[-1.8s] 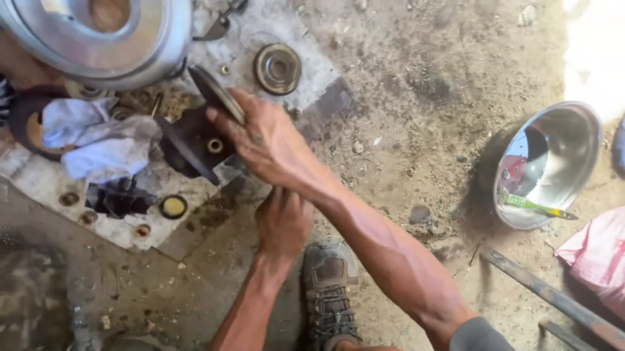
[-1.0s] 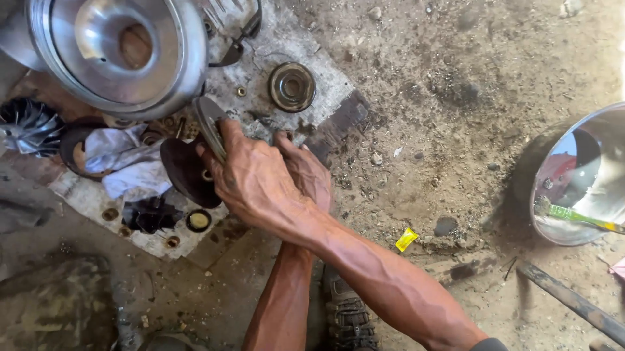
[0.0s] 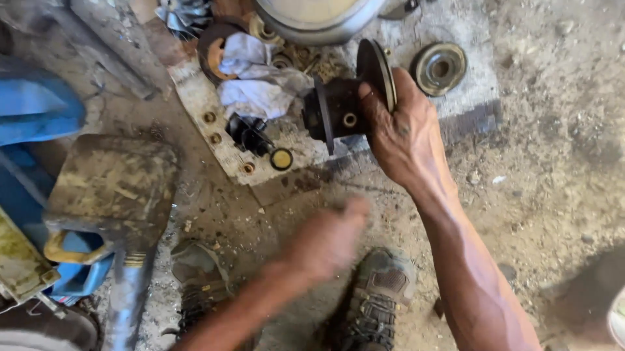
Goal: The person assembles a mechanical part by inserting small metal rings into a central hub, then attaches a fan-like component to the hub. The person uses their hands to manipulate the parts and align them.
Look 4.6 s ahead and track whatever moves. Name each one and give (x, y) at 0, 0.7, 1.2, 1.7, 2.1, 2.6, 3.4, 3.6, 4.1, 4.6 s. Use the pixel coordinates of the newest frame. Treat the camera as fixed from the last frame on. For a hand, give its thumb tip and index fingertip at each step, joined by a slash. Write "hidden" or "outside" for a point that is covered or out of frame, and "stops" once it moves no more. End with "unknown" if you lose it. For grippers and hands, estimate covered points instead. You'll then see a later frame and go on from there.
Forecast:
dark flanged turbo bearing housing: (350, 102) (361, 110) (359, 113) (357, 113) (359, 114) (358, 116) (357, 118) (358, 117) stops
small brass bushing ring: hidden (254, 107) (271, 140) (281, 161) (285, 166) (283, 167) (282, 163) (282, 161) (296, 158) hidden
left hand: (354, 223)/(363, 214) (247, 119)/(245, 115) (275, 174)/(274, 171) (280, 170)/(275, 160) (277, 172)/(278, 167) (274, 173)/(270, 167) (283, 171)/(278, 164) (282, 169)/(278, 162) (291, 166)/(292, 163) (313, 130)/(316, 125)
right hand: (361, 89)/(372, 96) (374, 89)/(380, 72) (374, 92)/(377, 78) (373, 94)/(374, 82) (374, 93)/(376, 88) (374, 95)/(374, 89) (373, 96)/(375, 93) (375, 95)/(376, 96) (375, 100)/(380, 100) (376, 100)/(379, 97)

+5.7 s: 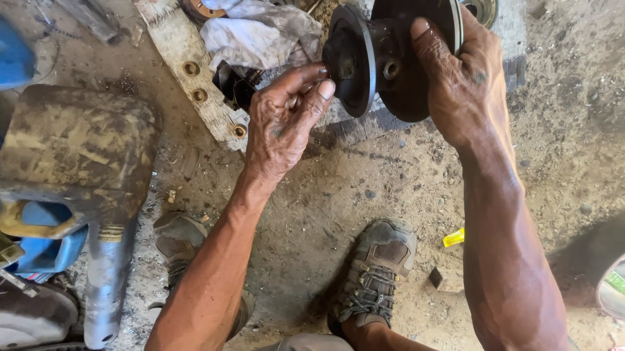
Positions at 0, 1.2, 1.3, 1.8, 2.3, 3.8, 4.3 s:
left hand: (326, 89)/(331, 75) (343, 150)/(343, 99) (343, 147)/(343, 100) (354, 142)/(339, 94) (357, 118)/(345, 76) (341, 117)/(347, 88) (349, 113)/(350, 78)
right hand: (418, 22)/(407, 29) (407, 40)/(409, 48) (410, 41)/(411, 51) (414, 32)/(423, 61) (421, 32)/(425, 65) (408, 39)/(413, 60) (417, 35)/(418, 55)

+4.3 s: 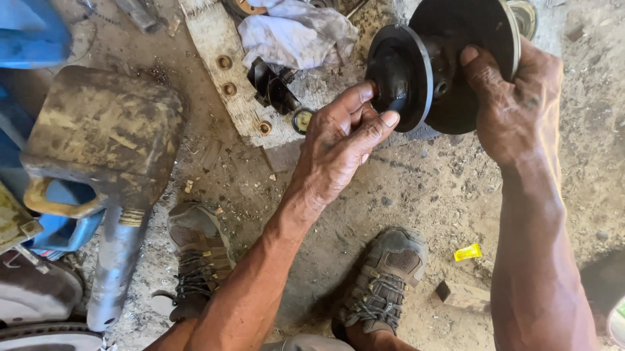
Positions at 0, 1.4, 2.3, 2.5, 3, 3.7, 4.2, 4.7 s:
left hand: (390, 119)/(390, 84) (390, 104)/(387, 83) (393, 105)/(388, 83) (396, 106)/(389, 81) (395, 105)/(390, 79) (389, 131)/(383, 97) (412, 114)/(395, 103) (403, 74)/(377, 82)
right hand: (468, 48)/(461, 67) (468, 45)/(461, 67) (471, 45)/(465, 67) (471, 44)/(466, 67) (471, 44)/(466, 68) (475, 51)/(475, 78) (479, 65)/(463, 43) (533, 92)/(485, 30)

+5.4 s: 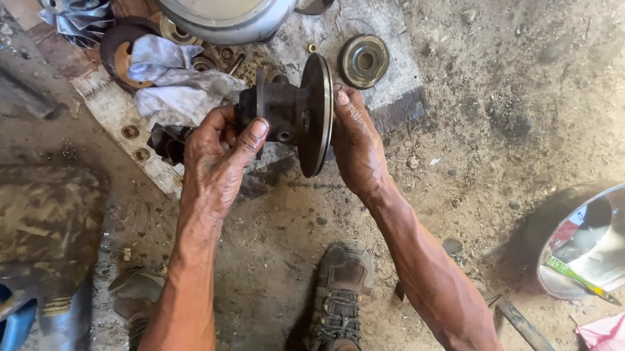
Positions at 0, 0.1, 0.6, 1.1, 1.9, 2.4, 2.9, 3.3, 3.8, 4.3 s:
dark flanged turbo bearing housing: (288, 113) (286, 111) (289, 115) (295, 121) (293, 123) (288, 124) (294, 120) (294, 119) (298, 118) (304, 116)
small brass bushing ring: hidden hidden hidden hidden hidden hidden hidden hidden (257, 179) (156, 173)
left hand: (260, 122)/(250, 120) (258, 121)/(249, 120) (279, 138)/(261, 135) (278, 194)/(274, 159) (278, 194)/(273, 160) (287, 204)/(276, 162) (284, 203)/(273, 159) (282, 201)/(272, 161) (246, 198)/(248, 186) (155, 180)/(151, 183)
right hand: (340, 95)/(325, 81) (344, 99)/(325, 87) (306, 104)/(309, 82) (300, 102)/(312, 105) (291, 101)/(308, 104) (285, 107)/(300, 104) (292, 103)/(305, 93) (294, 100)/(305, 94) (298, 99)/(320, 92) (304, 96)/(316, 93)

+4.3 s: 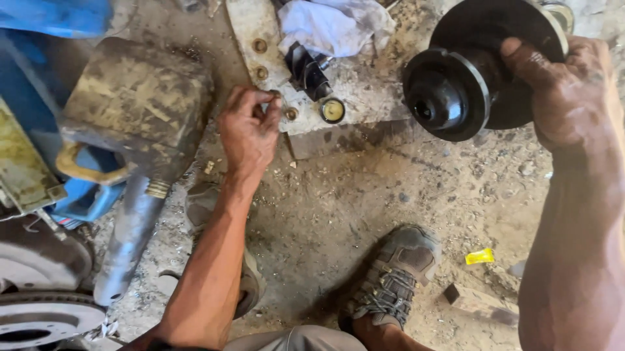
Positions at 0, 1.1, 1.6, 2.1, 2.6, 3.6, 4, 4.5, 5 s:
small brass bushing ring: (260, 46) (267, 47) (318, 91) (331, 106) (335, 109) (334, 111) (331, 107) (332, 108) (336, 109)
left hand: (274, 100)/(272, 102) (264, 55)/(261, 50) (312, 101)/(311, 91) (333, 117)/(328, 108) (334, 118)/(330, 107) (331, 120)/(324, 109) (328, 114)/(321, 106) (326, 113)/(324, 105) (328, 117)/(326, 112)
right hand: (503, 45)/(501, 50) (504, 40)/(505, 56) (509, 38)/(501, 48) (511, 38)/(504, 42) (510, 39)/(503, 43) (510, 38)/(513, 41) (512, 37)/(516, 39) (510, 39)/(521, 30) (511, 39)/(526, 23)

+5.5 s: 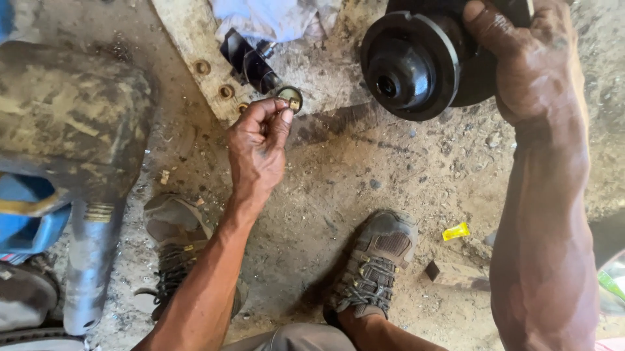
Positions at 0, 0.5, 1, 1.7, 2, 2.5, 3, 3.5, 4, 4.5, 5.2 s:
small brass bushing ring: (294, 103) (386, 85) (388, 84) hidden hidden hidden hidden hidden hidden hidden hidden
left hand: (288, 111)/(286, 105) (375, 99)/(374, 85) (381, 97)/(381, 87) (379, 113)/(375, 89) (381, 113)/(376, 85) stops
right hand: (468, 2)/outside (470, 3)/(484, 1) (473, 4)/(468, 30) (470, 10)/(484, 24) (465, 10)/(462, 24) (465, 9)/(467, 33) (467, 7)/(469, 30) (466, 9)/(475, 26) (469, 8)/(481, 23) (466, 10)/(481, 23) (460, 10)/(459, 29)

